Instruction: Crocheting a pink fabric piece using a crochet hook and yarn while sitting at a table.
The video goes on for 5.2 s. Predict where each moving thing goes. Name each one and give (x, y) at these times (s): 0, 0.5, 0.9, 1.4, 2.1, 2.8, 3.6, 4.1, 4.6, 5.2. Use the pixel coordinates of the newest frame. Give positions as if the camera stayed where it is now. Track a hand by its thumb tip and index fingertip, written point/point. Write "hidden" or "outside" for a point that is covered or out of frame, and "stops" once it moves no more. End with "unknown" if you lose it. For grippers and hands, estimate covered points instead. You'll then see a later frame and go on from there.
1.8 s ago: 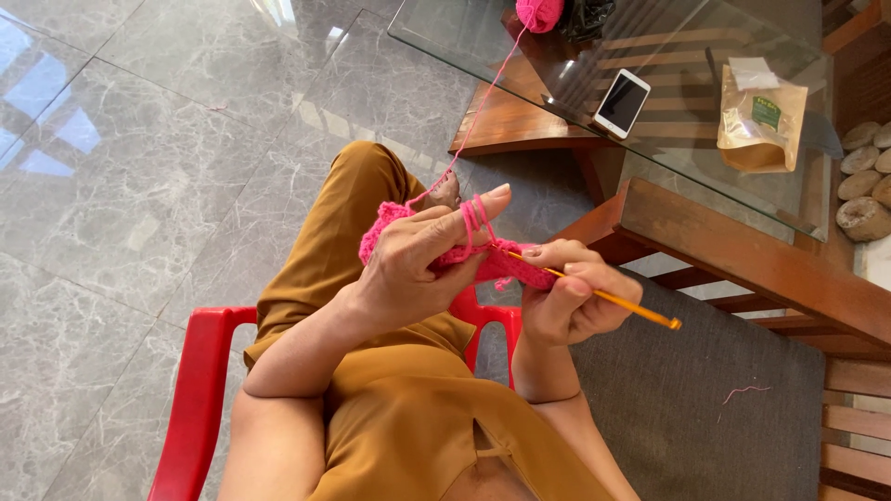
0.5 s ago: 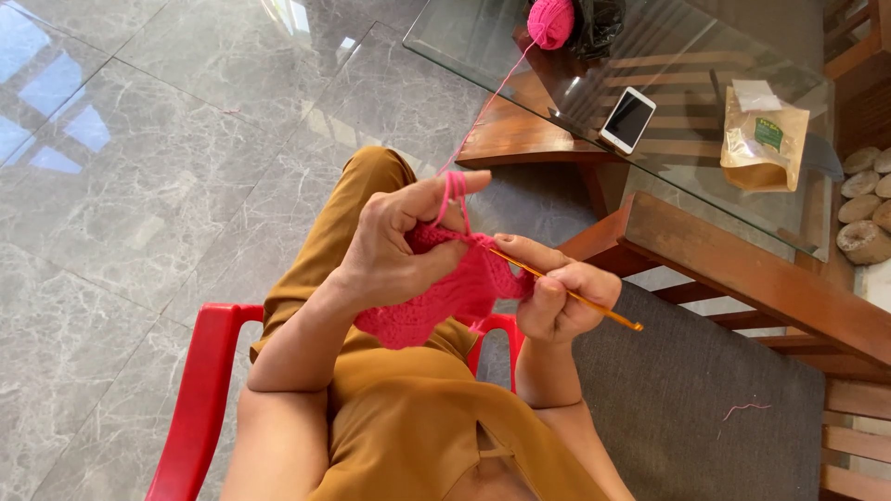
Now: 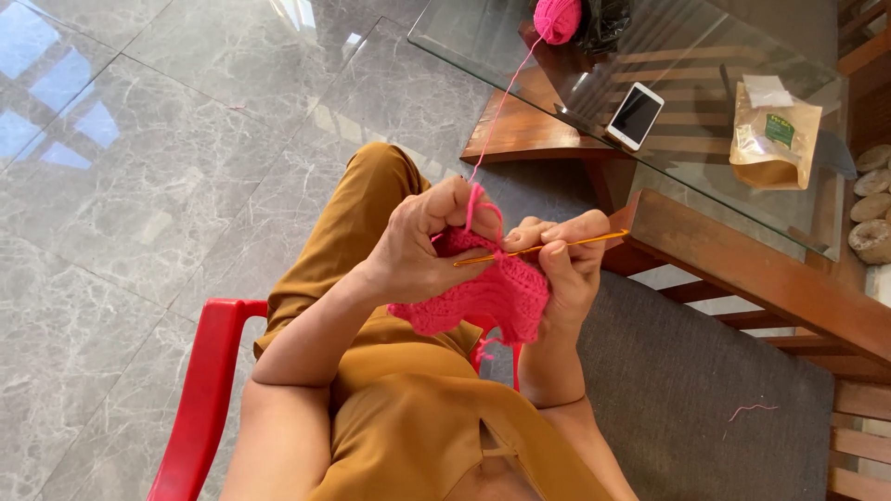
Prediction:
orange crochet hook: (540, 248) (552, 237) (524, 254) (565, 254) (588, 257) (522, 253) (570, 275) (581, 293) (588, 260) (590, 246)
pink crocheted fabric piece: (476, 292) (475, 281) (476, 271) (449, 296) (450, 308) (474, 279) (450, 301) (440, 308) (441, 315) (475, 305)
left hand: (494, 253)/(497, 222) (505, 226)/(432, 107) (498, 225)/(417, 127) (489, 265)/(452, 115) (490, 274)/(498, 148) (510, 239)/(502, 188) (495, 263)/(479, 136) (480, 263)/(495, 164) (478, 282)/(526, 220) (512, 271)/(521, 211)
right hand: (553, 242)/(553, 244) (560, 239)/(567, 236) (514, 247)/(523, 244) (587, 263)/(579, 249) (604, 253)/(594, 250) (519, 259)/(531, 258) (586, 281)/(586, 272) (576, 298)/(589, 294) (607, 263)/(601, 257) (620, 252)/(611, 244)

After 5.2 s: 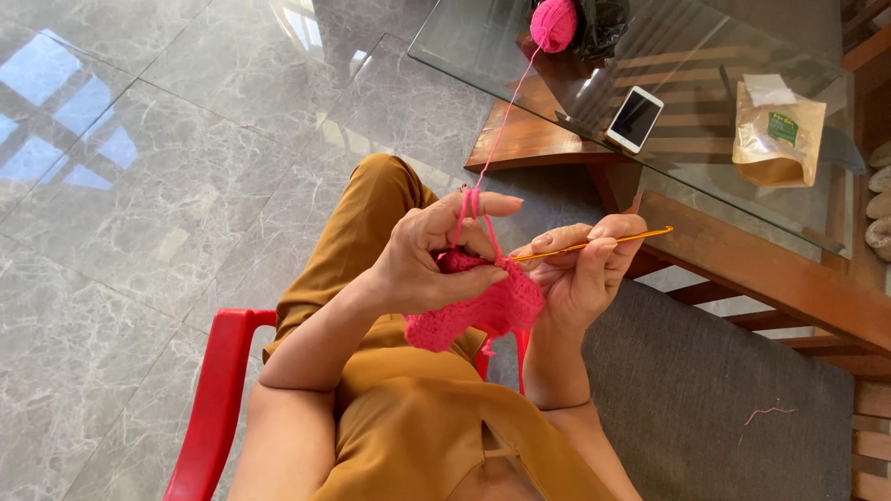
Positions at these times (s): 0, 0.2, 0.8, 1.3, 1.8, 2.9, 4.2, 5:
orange crochet hook: (585, 246) (587, 244) (533, 241) (513, 242) (554, 262) (598, 288) (550, 234) (606, 225)
pink crocheted fabric piece: (471, 306) (469, 306) (470, 291) (454, 291) (455, 289) (435, 295) (479, 202) (537, 305)
left hand: (506, 271)/(512, 213) (505, 275)/(511, 220) (497, 245)/(469, 147) (493, 254)/(461, 144) (483, 248)/(456, 142) (492, 283)/(518, 215) (514, 227)/(514, 185) (481, 191)/(452, 205)
right hand: (614, 250)/(606, 243) (620, 247)/(610, 241) (560, 247)/(554, 241) (520, 257)/(526, 249) (569, 278)/(572, 268) (609, 295)/(610, 284) (573, 230)/(561, 231) (640, 207)/(629, 212)

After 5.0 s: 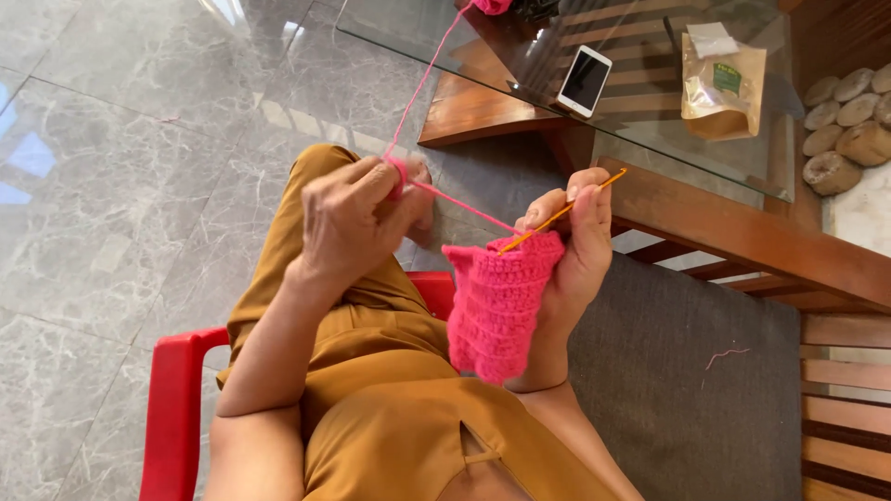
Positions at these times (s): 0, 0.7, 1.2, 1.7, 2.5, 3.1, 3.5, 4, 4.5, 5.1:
orange crochet hook: (561, 212) (543, 210) (540, 243) (541, 284) (535, 226) (540, 235) (519, 280) (522, 273) (538, 225) (503, 256)
pink crocheted fabric piece: (498, 303) (494, 313) (446, 307) (438, 307) (444, 322) (401, 307) (413, 266) (402, 312) (417, 313) (421, 314)
left hand: (426, 188)/(395, 205) (426, 230)/(442, 246) (498, 273)/(485, 178) (473, 260)/(442, 258) (463, 285)/(393, 126) (425, 267)/(425, 160) (441, 240)/(416, 167) (449, 277)/(435, 139) (435, 254)/(441, 164) (460, 247)/(397, 148)
right hand: (594, 190)/(584, 196) (575, 192)/(560, 197) (536, 240)/(553, 235) (527, 282)/(544, 270) (536, 223)/(528, 223) (528, 230)/(527, 233) (481, 260)/(491, 259) (506, 283)/(510, 268) (541, 227)/(534, 223) (480, 250)/(494, 256)

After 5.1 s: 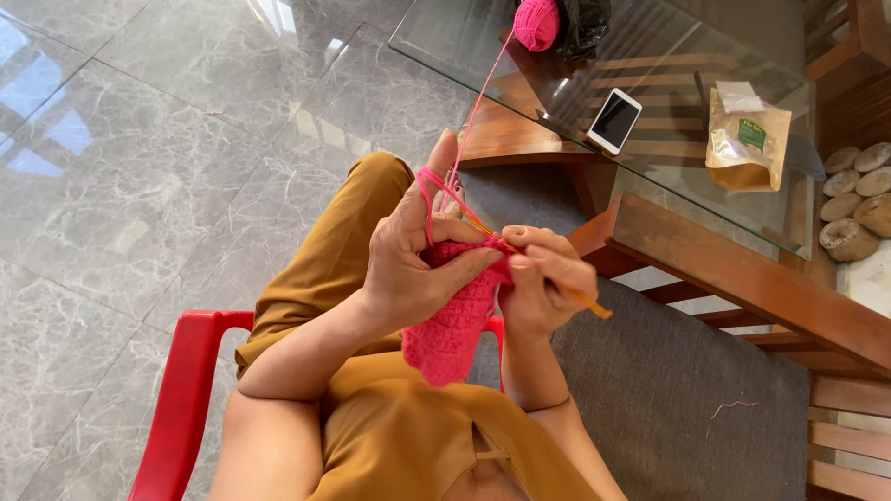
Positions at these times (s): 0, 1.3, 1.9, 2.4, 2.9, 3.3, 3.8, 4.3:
orange crochet hook: (535, 264) (566, 256) (519, 274) (571, 286) (580, 282) (582, 300) (579, 270) (590, 281)
pink crocheted fabric piece: (452, 309) (452, 327) (446, 317) (440, 310) (431, 318) (431, 317) (426, 325) (434, 321)
left hand: (498, 248)/(454, 150) (496, 282)/(515, 192) (506, 264)/(492, 164) (493, 277)/(492, 169) (475, 269)/(503, 217) (478, 271)/(506, 221) (476, 287)/(503, 253) (483, 277)/(502, 240)
right hand: (513, 256)/(526, 263) (574, 255)/(569, 249) (496, 268)/(514, 274) (582, 295)/(574, 281) (591, 281)/(583, 278) (582, 288)/(584, 289) (587, 268)/(582, 266) (594, 280)/(595, 276)

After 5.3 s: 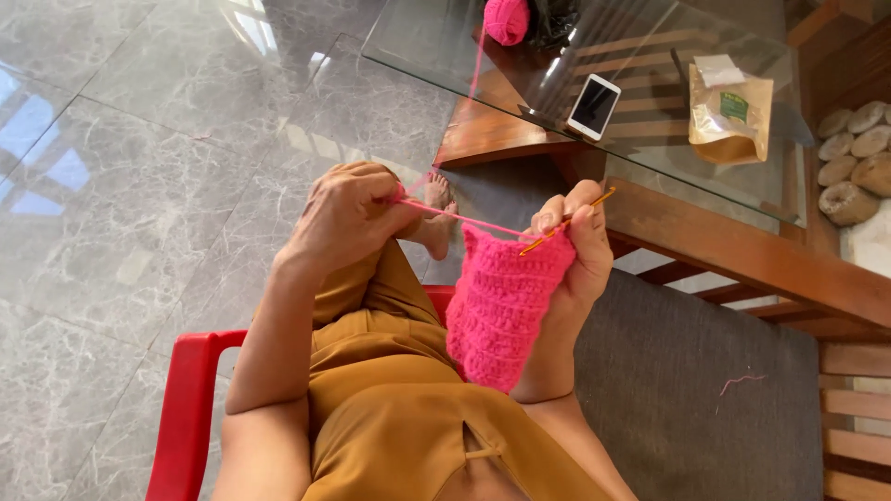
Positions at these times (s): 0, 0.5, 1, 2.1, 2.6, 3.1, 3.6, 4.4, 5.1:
orange crochet hook: (567, 223) (533, 221) (531, 227) (547, 241) (535, 250) (529, 248) (561, 272) (579, 272) (571, 263)
pink crocheted fabric piece: (501, 303) (479, 289) (445, 283) (477, 310) (448, 294) (441, 298) (436, 287) (415, 318) (405, 336)
left hand: (414, 206)/(383, 210) (464, 256)/(394, 106) (473, 236)/(364, 107) (408, 228)/(453, 212) (486, 251)/(442, 152) (485, 263)/(459, 146) (473, 259)/(457, 163) (457, 286)/(486, 214) (444, 302)/(501, 248)
right hand: (587, 212)/(572, 215) (537, 213)/(535, 219) (529, 224)/(532, 225) (557, 232)/(552, 237) (534, 252)/(543, 250) (535, 259)/(533, 248) (566, 280)/(563, 266) (599, 281)/(591, 265) (591, 268)/(576, 256)

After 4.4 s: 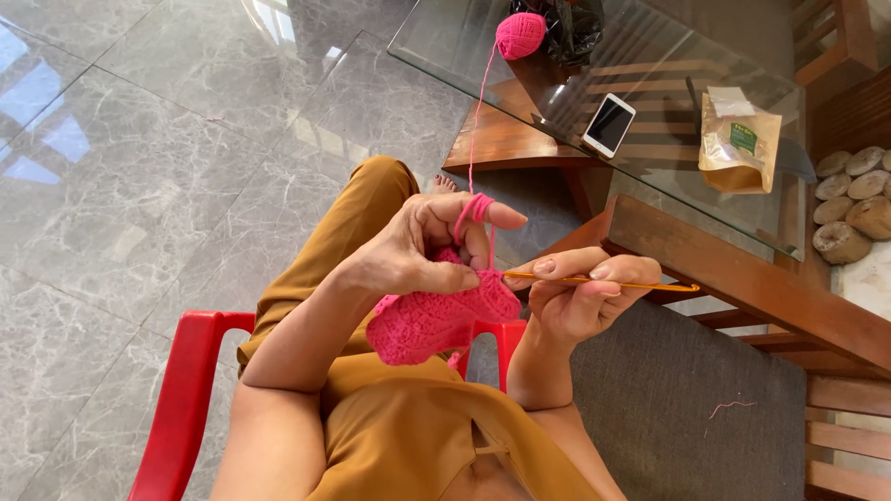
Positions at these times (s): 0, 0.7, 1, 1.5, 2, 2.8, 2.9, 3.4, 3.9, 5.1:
orange crochet hook: (599, 281) (592, 271) (575, 240) (567, 226) (641, 237) (683, 259) (686, 262) (584, 222) (623, 225) (599, 222)
pink crocheted fabric piece: (437, 312) (426, 328) (469, 245) (478, 300) (565, 329) (590, 339) (591, 340) (520, 302) (550, 303) (509, 299)
left hand: (480, 284)/(516, 216) (468, 299)/(528, 250) (505, 244)/(512, 196) (476, 249)/(479, 235) (458, 216)/(467, 208) (289, 160)/(283, 152) (242, 136)/(240, 128) (461, 247)/(500, 172) (418, 235)/(431, 255) (519, 298)/(501, 145)
right hand: (619, 291)/(610, 275) (612, 277)/(597, 265) (590, 245)/(577, 241) (585, 218)/(567, 226) (648, 224)/(631, 233) (705, 248)/(679, 261) (708, 250)/(680, 263) (589, 209)/(580, 226) (641, 214)/(623, 225) (621, 215)/(603, 219)

